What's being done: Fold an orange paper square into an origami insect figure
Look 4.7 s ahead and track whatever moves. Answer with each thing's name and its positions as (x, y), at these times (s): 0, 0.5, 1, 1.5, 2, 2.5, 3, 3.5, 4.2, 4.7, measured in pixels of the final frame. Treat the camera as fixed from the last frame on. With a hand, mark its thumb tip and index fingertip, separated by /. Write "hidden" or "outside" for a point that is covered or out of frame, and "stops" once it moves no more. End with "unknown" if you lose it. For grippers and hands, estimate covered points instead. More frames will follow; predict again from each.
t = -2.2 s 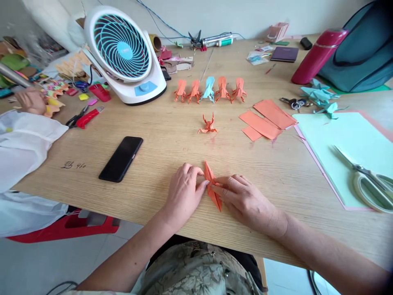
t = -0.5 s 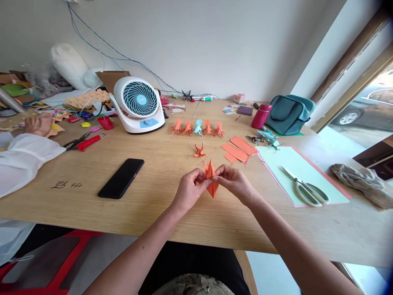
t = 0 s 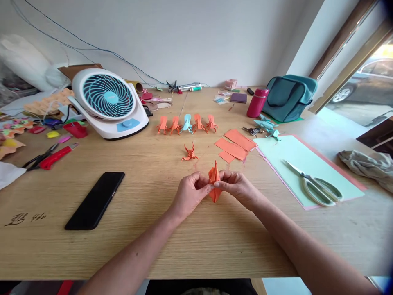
folded orange origami paper: (215, 182) (214, 189) (219, 196) (220, 201) (220, 202) (219, 203) (217, 204) (217, 199) (215, 196) (213, 197)
left hand: (219, 185)/(207, 189) (210, 187)/(207, 181) (209, 188)/(209, 191) (210, 194)/(209, 194) (211, 197)/(207, 197) (212, 197)/(206, 197) (210, 200)/(202, 193) (207, 191)/(206, 182) (206, 188)/(209, 177) (206, 188)/(208, 171)
right hand: (214, 185)/(216, 185) (211, 192)/(215, 197) (215, 197)/(219, 200) (216, 200)/(218, 205) (216, 203)/(218, 206) (214, 203)/(219, 206) (212, 208)/(217, 209) (212, 200)/(217, 203) (210, 198)/(216, 201) (208, 199)/(214, 201)

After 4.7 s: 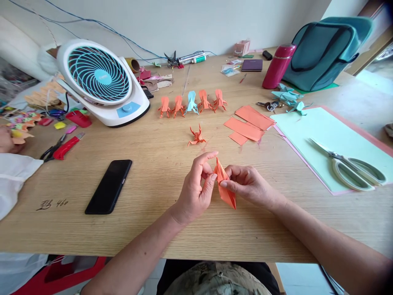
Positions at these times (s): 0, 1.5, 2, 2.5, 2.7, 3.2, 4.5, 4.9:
folded orange origami paper: (225, 184) (224, 171) (223, 174) (227, 172) (229, 170) (226, 172) (219, 179) (214, 175)
left hand: (216, 175)/(217, 155) (218, 189)/(225, 193) unknown
right hand: (219, 186)/(225, 187) (222, 170)/(225, 176) (220, 171)/(224, 177) (224, 169)/(227, 175) (227, 168)/(230, 173) (221, 172)/(227, 177) (213, 180)/(222, 184) (217, 175)/(219, 182)

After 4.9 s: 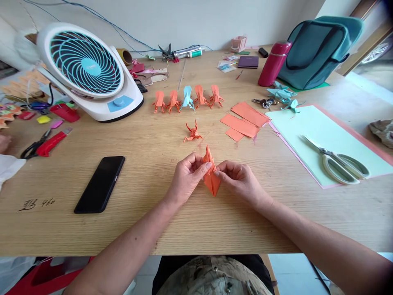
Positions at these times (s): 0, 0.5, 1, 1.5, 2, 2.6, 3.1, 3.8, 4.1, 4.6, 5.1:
folded orange origami paper: (211, 171) (211, 170) (205, 186) (213, 190) (219, 189) (223, 188) (219, 190) stops
left hand: (214, 164)/(206, 168) (216, 170)/(210, 174) (211, 187)/(205, 190) (213, 192)/(210, 190) (213, 193)/(218, 193) (212, 195)/(220, 188) (209, 199)/(218, 195) (210, 200)/(217, 196) (210, 201)/(218, 194) stops
right hand: (213, 171)/(216, 178) (213, 173)/(218, 179) (216, 176)/(222, 177) (225, 185)/(230, 189) (233, 178)/(238, 187) (236, 180)/(239, 185) (231, 187)/(230, 190) (230, 188)/(231, 191) (232, 187)/(232, 191) (224, 188)/(233, 190) (232, 188)/(233, 192)

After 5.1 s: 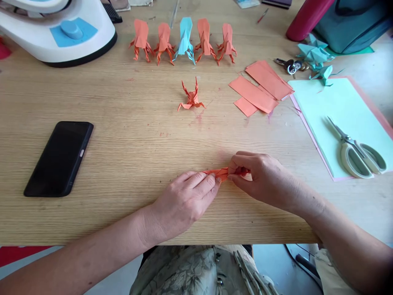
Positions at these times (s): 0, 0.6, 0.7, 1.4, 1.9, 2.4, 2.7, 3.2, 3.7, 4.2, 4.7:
right hand: (235, 175)/(236, 179) (226, 173)/(232, 177) (226, 173)/(233, 177) (233, 173)/(233, 181) (238, 181)/(238, 193) (239, 189)/(236, 197) (241, 188)/(234, 195) (239, 189)/(228, 186) (243, 193)/(230, 186) (234, 175)/(233, 181) (232, 177)/(230, 180)

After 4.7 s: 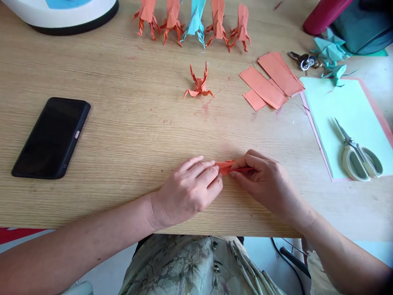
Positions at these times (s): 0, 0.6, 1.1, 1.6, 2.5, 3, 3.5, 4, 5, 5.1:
left hand: (214, 178)/(220, 177) (216, 177)/(221, 178) (217, 177)/(222, 177) (218, 179)/(226, 175) (217, 177)/(226, 171) (219, 177)/(228, 171) (219, 179)/(231, 172) (215, 179)/(231, 173) (218, 186)/(226, 170) (220, 189)/(227, 170)
right hand: (235, 171)/(232, 173) (235, 169)/(234, 174) (239, 181)/(230, 181) (241, 186)/(226, 178) (240, 189)/(229, 179) (240, 185)/(229, 177) (250, 193)/(237, 183) (255, 204)/(241, 197) (231, 195)/(229, 183) (233, 191)/(230, 178)

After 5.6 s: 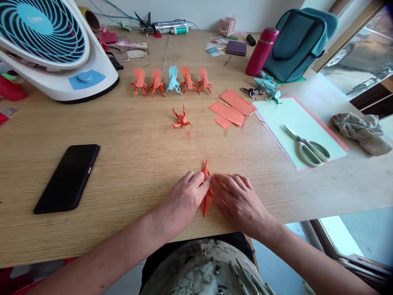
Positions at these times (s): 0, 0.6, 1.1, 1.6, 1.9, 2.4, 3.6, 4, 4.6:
folded orange origami paper: (206, 189) (211, 190) (212, 190) (213, 181) (212, 177) (211, 177) (215, 178) stops
left hand: (203, 189)/(211, 182) (204, 185)/(211, 183) (205, 187)/(214, 181) (211, 185)/(215, 182) (210, 183)/(214, 181) (206, 175)/(205, 175) (206, 174)/(204, 176) (206, 175)/(206, 179) (206, 175)/(207, 180)
right hand: (217, 196)/(209, 183) (219, 193)/(211, 177) (220, 188)/(214, 174) (221, 191)/(211, 182) (220, 191)/(210, 187) (220, 191)/(206, 182) (223, 196)/(208, 184) stops

